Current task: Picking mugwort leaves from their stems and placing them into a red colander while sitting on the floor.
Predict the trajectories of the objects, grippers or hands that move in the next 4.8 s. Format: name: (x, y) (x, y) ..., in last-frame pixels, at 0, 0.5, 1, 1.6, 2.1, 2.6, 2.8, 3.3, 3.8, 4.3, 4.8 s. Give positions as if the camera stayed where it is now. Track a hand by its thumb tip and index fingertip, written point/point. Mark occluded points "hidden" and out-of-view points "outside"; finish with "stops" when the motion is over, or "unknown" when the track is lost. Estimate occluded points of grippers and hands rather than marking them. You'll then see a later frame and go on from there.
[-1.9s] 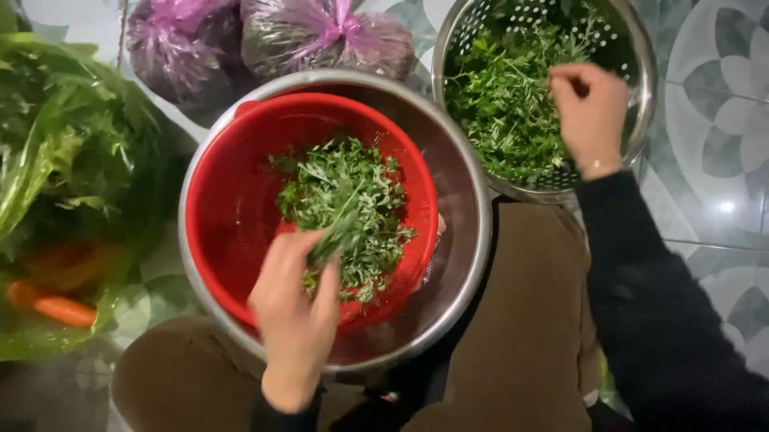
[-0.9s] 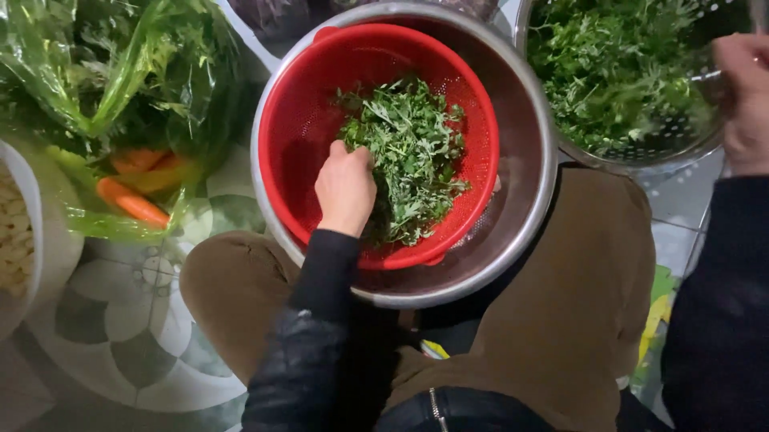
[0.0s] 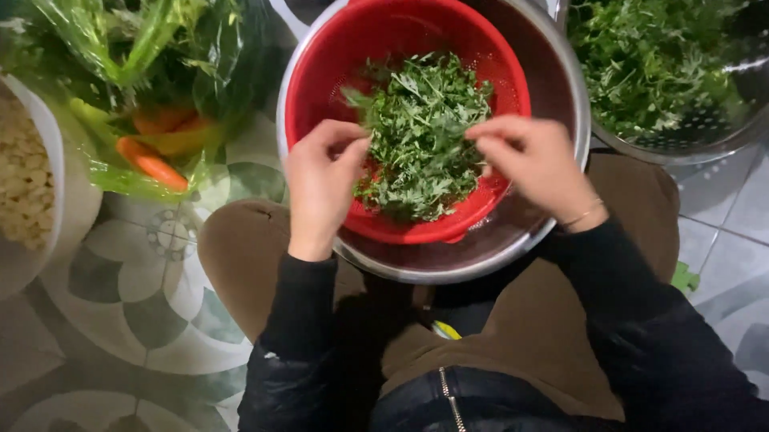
pile of mugwort sprigs: (421, 134) (421, 134) (421, 134) (421, 134) (421, 134) (421, 134) (421, 134) (421, 134) (421, 134) (421, 134) (442, 127)
small bunch of mugwort: (454, 142) (457, 160) (524, 154) (528, 156) (494, 179) (484, 186) (670, 73) hidden hidden hidden hidden
small bunch of mugwort: hidden hidden hidden hidden hidden hidden hidden hidden (428, 206) (486, 183) (502, 164)
left hand: (363, 148)/(364, 138) (421, 178)/(430, 167) (382, 208)/(388, 201) (402, 199)/(412, 186) (432, 209)/(440, 199) (438, 214)/(442, 209) (413, 181)/(412, 172) (407, 105)/(410, 93) (420, 208)/(421, 201) (414, 190)/(414, 181) (406, 121)/(407, 117)
right hand: (480, 146)/(467, 134) (434, 188)/(434, 153) (488, 155)/(484, 144) (491, 156)/(486, 149) (474, 178)/(454, 152) (481, 165)/(479, 160) (710, 69)/(711, 38) (680, 117)/(708, 85) (445, 210)/(428, 188) (521, 158)/(507, 150) (540, 138)/(512, 133)

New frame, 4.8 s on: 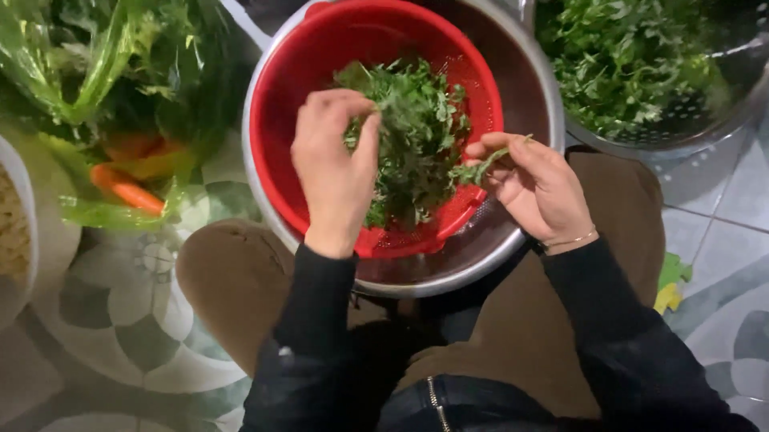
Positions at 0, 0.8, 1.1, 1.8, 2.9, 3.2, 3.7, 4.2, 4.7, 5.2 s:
small bunch of mugwort: (481, 167) (476, 192) (446, 182) (465, 180) (462, 191) (502, 154) (500, 146) (457, 173) (489, 147) (484, 148)
left hand: (381, 129)/(382, 125) (397, 174)/(404, 172) (410, 182)/(414, 179) (324, 127)/(339, 127) (355, 167)/(352, 143) (339, 134)/(347, 119) (379, 163)/(385, 155) (387, 170)/(406, 168) (391, 176)/(406, 173) (359, 199)/(335, 151)
right hand: (516, 140)/(488, 135) (493, 157)/(466, 153) (428, 196)/(434, 180) (487, 137)/(445, 139) (431, 212)/(438, 223) (484, 148)/(470, 176) (492, 142)/(476, 167) (440, 190)/(443, 215) (468, 153)/(467, 184) (464, 150)/(495, 170)

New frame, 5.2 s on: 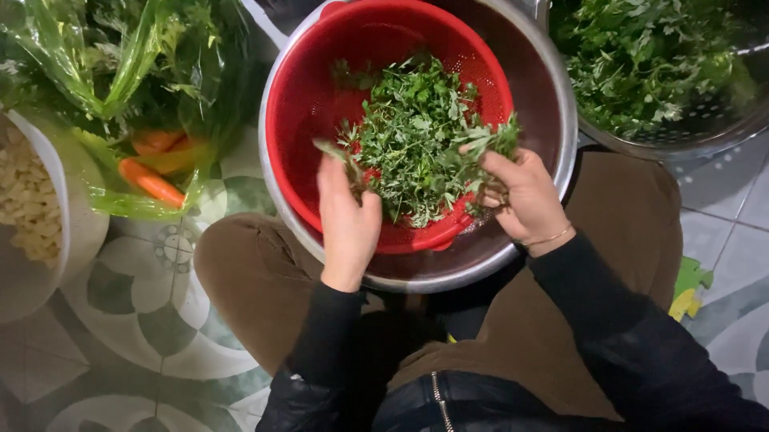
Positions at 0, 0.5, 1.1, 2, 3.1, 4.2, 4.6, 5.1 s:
pile of mugwort sprigs: (411, 132) (411, 132) (411, 132) (411, 132) (417, 151) (408, 153) stops
small bunch of mugwort: (490, 146) (481, 151) (559, 76) hidden hidden hidden hidden hidden
small bunch of mugwort: hidden hidden hidden (442, 153) (537, 148) (523, 136) (510, 137) (486, 192)
left hand: (364, 198)/(341, 150) (441, 197)/(452, 202) (399, 154)/(382, 113) (436, 163)/(441, 162) (384, 163)/(393, 128) (407, 136)/(398, 128) (436, 141)/(439, 128) (430, 192)/(427, 170)
right hand: (470, 149)/(501, 169) (467, 149)/(507, 177) (499, 112)/(482, 113) (449, 153)/(446, 140) (539, 126)/(537, 132) (504, 137)/(506, 124) (493, 137)/(490, 123) (486, 162)/(480, 176)

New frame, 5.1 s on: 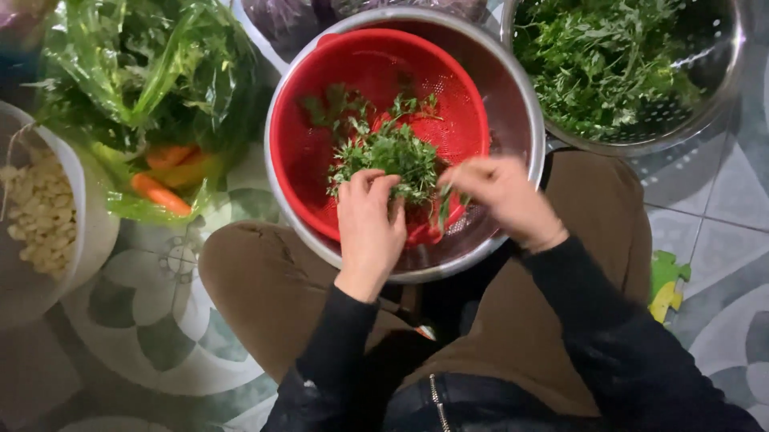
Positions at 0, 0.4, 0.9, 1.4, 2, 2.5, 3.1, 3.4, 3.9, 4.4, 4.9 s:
small bunch of mugwort: (449, 198) (439, 239) (510, 209) (493, 165) (478, 164) (434, 195) (447, 198) (462, 187) (416, 220) (463, 172) (482, 187)
left hand: (402, 201)/(398, 181) (423, 236)/(420, 239) (402, 157)/(405, 126) (418, 182)/(424, 171) (381, 188)/(377, 176) (372, 185)/(372, 175) (411, 197)/(409, 188) (382, 190)/(383, 184) (390, 215)/(392, 215) (375, 157)/(379, 155) (376, 153)/(380, 151)
right hand: (447, 171)/(444, 184) (428, 245)/(426, 250) (497, 162)/(495, 188) (458, 164)/(458, 147) (481, 129)/(486, 144) (408, 205)/(407, 199) (417, 193)/(418, 194) (441, 157)/(437, 166) (400, 225)/(392, 224) (446, 174)/(444, 170) (472, 153)/(471, 156)

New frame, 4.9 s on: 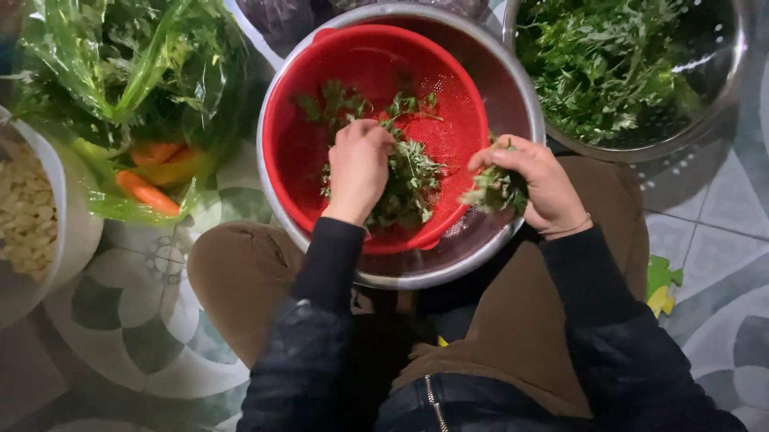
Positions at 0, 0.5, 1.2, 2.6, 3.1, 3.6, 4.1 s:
small bunch of mugwort: (496, 188) (462, 178) hidden hidden hidden hidden hidden
small bunch of mugwort: hidden hidden hidden hidden (394, 137) (408, 154) (415, 167)
left hand: (386, 148)/(391, 147) (421, 184)/(416, 186) (410, 147)/(421, 135) (371, 153)/(353, 157) (386, 164)/(388, 158) (382, 186)/(379, 128) (404, 176)/(404, 160)
right hand: (488, 153)/(487, 156) (436, 181)/(432, 174) (525, 148)/(514, 143) (430, 195)/(446, 186) (413, 157)/(408, 148) (423, 145)/(424, 146) (415, 179)/(409, 160)

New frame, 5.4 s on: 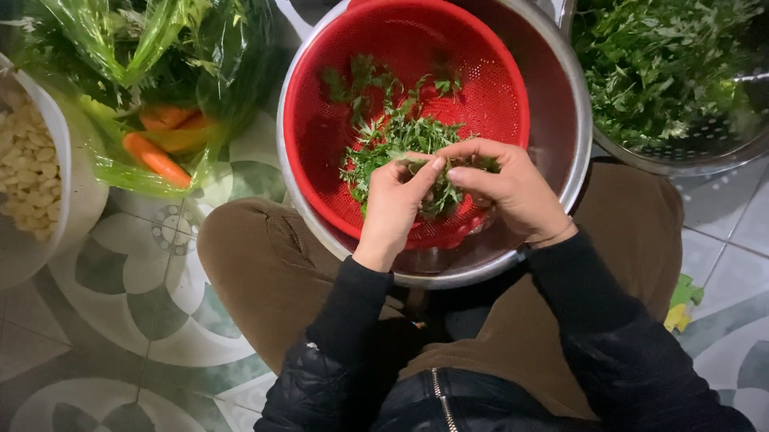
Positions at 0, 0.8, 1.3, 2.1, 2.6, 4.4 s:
small bunch of mugwort: (469, 166) (518, 153) (515, 177) (496, 180) (489, 185) hidden
left hand: (438, 163)/(440, 168) (395, 138)/(396, 147) (391, 155)/(393, 153) (397, 181)/(392, 164) (464, 160)/(480, 142) unknown
right hand: (451, 178)/(444, 156) (531, 116)/(521, 114) (509, 134)/(502, 117) (472, 143)/(474, 156) (463, 164)/(458, 166) (745, 54)/(721, 52)

